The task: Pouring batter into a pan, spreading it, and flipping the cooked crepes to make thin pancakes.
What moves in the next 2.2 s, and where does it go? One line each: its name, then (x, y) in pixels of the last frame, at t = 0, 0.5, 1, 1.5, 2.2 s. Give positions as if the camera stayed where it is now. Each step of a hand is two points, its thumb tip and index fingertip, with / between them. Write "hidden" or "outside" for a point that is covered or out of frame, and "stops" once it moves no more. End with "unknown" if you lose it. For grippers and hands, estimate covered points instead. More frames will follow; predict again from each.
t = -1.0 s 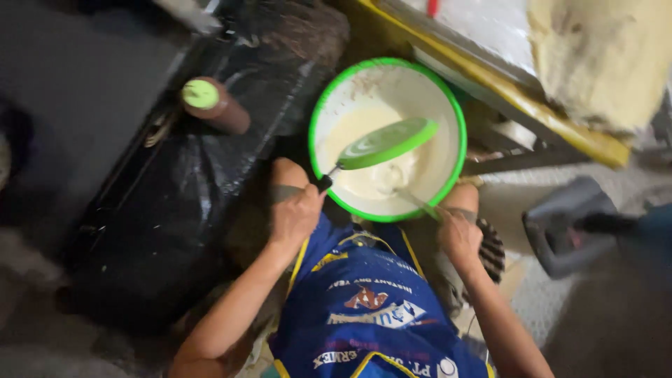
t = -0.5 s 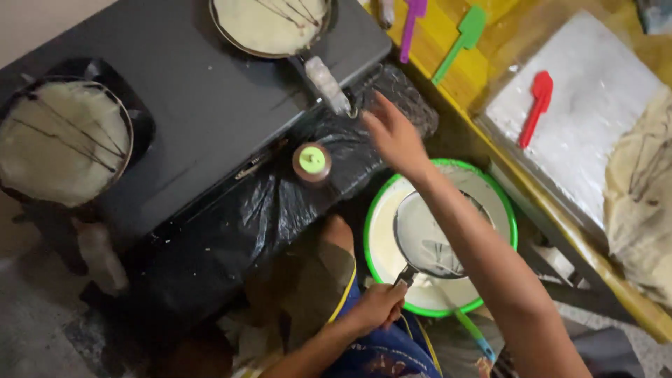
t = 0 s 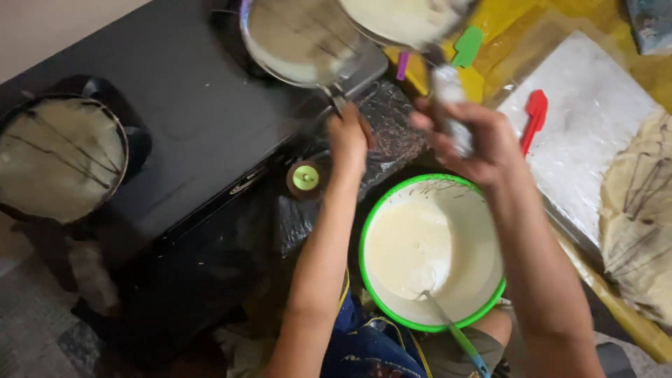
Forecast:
frying pan with black handle: (299, 37) (333, 115) stops
frying pan with wrapped handle: (404, 17) (557, 197) (670, 205) outside (662, 188)
left hand: (349, 105)/(366, 132) (311, 82)/(314, 86) (381, 205)/(418, 222) (429, 278)/(433, 279) (459, 312)/(455, 311)
right hand: (448, 111)/(419, 107) (567, 308)/(542, 280) (654, 289)/outside outside outside

